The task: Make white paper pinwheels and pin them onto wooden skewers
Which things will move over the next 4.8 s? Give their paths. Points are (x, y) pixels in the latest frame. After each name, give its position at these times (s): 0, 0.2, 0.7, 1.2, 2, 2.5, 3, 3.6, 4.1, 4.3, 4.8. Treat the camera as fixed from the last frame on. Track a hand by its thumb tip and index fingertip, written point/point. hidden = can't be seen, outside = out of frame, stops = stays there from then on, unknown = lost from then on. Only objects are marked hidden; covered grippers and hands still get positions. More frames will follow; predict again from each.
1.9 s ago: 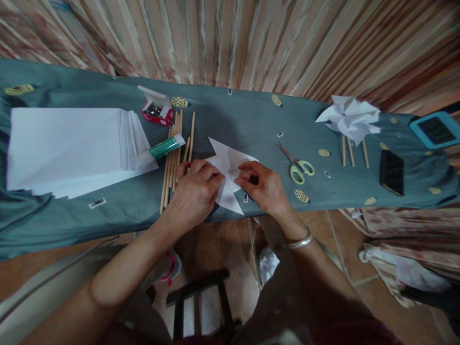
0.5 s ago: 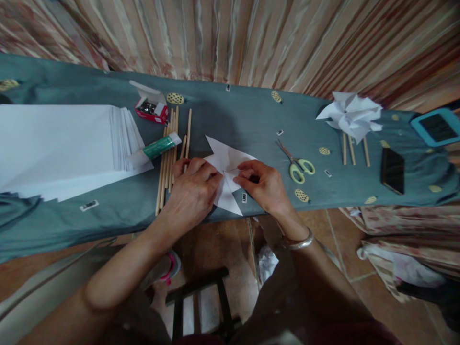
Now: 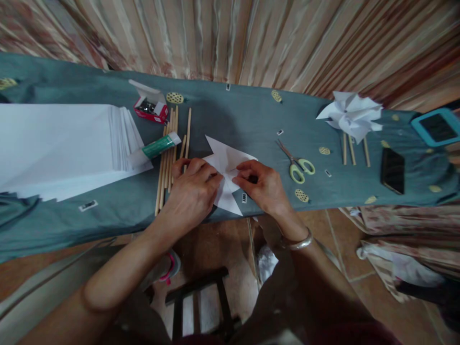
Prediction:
white paper pinwheel: (227, 172) (227, 173) (227, 173) (227, 174) (224, 171) (220, 174) (232, 170) (241, 173) (241, 170) (241, 169) (232, 177)
left hand: (216, 184)/(223, 185) (216, 183)/(224, 182) (216, 183)/(224, 183) (217, 179)/(222, 185) (214, 181)/(222, 180) (215, 194)/(219, 177) (212, 188)/(220, 159) (206, 175)/(217, 148) (215, 175)/(232, 169) (218, 175)/(233, 170) (212, 171)/(226, 167)
right hand: (235, 179)/(235, 171) (235, 178)/(235, 171) (234, 178)/(235, 170) (235, 181)/(231, 172) (252, 165)/(250, 151) (251, 161)/(246, 147) (269, 174)/(262, 164) (267, 192)/(259, 184) (265, 184)/(257, 182) (264, 183)/(257, 182) (246, 197)/(240, 194)

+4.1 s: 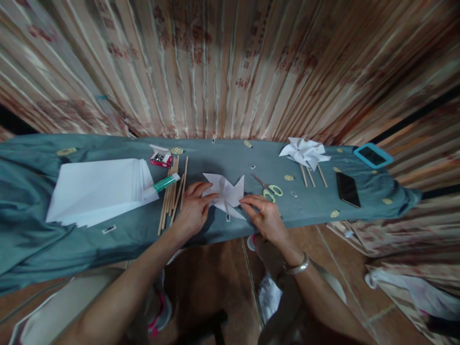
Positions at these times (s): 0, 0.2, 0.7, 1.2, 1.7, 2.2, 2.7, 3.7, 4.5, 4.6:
white paper pinwheel: (224, 196) (225, 196) (217, 201) (218, 204) (221, 203) (219, 200) (219, 201) (221, 204) stops
left hand: (206, 201)/(219, 197) (208, 201)/(220, 197) (203, 198)/(213, 195) (208, 201)/(215, 199) (214, 203)/(219, 204) (212, 199)/(218, 201) (212, 200)/(217, 201) (221, 209)/(224, 206) stops
right hand: (242, 205)/(236, 205) (242, 205)/(237, 205) (227, 215)/(223, 214) (231, 231)/(224, 216) (228, 221)/(223, 224) (228, 213)/(226, 204) (227, 211)/(228, 201) (228, 209)/(232, 195) stops

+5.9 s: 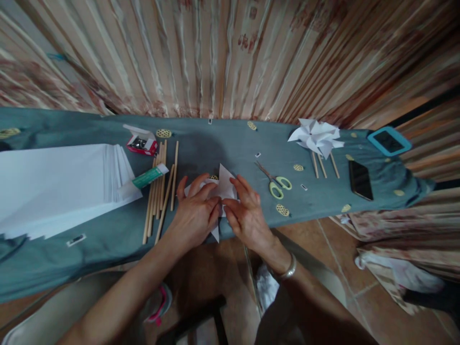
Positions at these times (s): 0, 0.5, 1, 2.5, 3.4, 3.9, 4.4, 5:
white paper pinwheel: (220, 200) (221, 199) (217, 199) (202, 195) (211, 201) (209, 202) (211, 199) (215, 201)
left hand: (218, 204)/(222, 205) (220, 203)/(223, 202) (210, 201)/(216, 202) (156, 208)/(184, 202) (172, 193)/(191, 190) (170, 199)/(190, 195) (164, 203)/(186, 197) (189, 216)/(201, 213)
right hand: (227, 208)/(221, 206) (227, 209)/(220, 204) (227, 208)/(219, 203) (223, 207)/(215, 203) (224, 202)/(218, 200) (223, 195)/(222, 200) (220, 196)/(215, 183) (221, 195)/(212, 176)

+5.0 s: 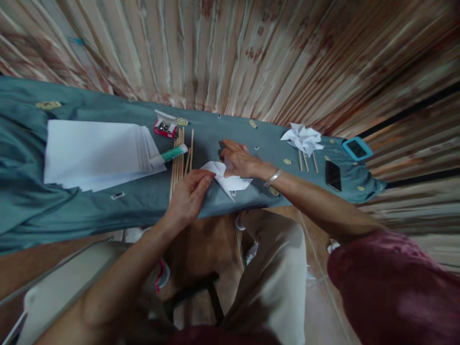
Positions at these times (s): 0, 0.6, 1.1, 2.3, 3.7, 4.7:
white paper pinwheel: (225, 176) (226, 177) (229, 177) (232, 178) (91, 111) (25, 106)
left hand: (215, 176)/(218, 180) (209, 185)/(208, 185) (215, 176)/(221, 178) (241, 181)/(234, 174) (102, 113)/(76, 110) (31, 109)/(8, 108)
right hand: (227, 176)/(220, 160) (238, 168)/(240, 159) (237, 166)/(240, 154) (232, 182)/(235, 157) (217, 166)/(212, 166) (158, 128)/(153, 126)

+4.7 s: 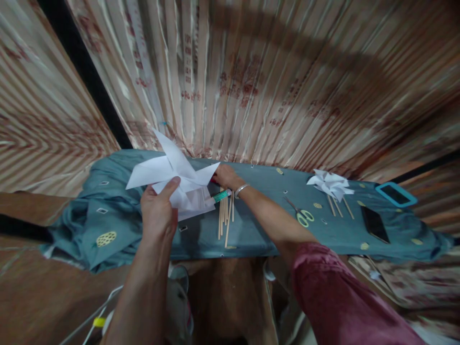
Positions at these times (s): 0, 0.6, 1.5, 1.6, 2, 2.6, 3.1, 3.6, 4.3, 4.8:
white paper pinwheel: (179, 176) (188, 176) (191, 177) (188, 176) (183, 176) (189, 177) (245, 178) (267, 191) (271, 191) (273, 193)
small metal thumbtack: hidden hidden hidden hidden hidden (229, 183) (272, 196) (288, 206) (283, 205) (280, 203)
left hand: (184, 178)/(170, 177) (194, 178)/(181, 174) (197, 178)/(182, 174) (195, 178)/(180, 175) (188, 178)/(175, 174) (195, 178)/(180, 177) (249, 181)/(237, 180) (267, 194)/(261, 187) (274, 194)/(265, 189) (275, 197)/(271, 196)
right hand: (212, 176)/(209, 174) (209, 174)/(210, 173) (205, 166)/(207, 161) (205, 164)/(208, 159) (205, 174)/(207, 168) (227, 179)/(227, 184) (277, 195)/(276, 192) (288, 210)/(290, 205) (282, 211)/(285, 209) (281, 205)/(280, 204)

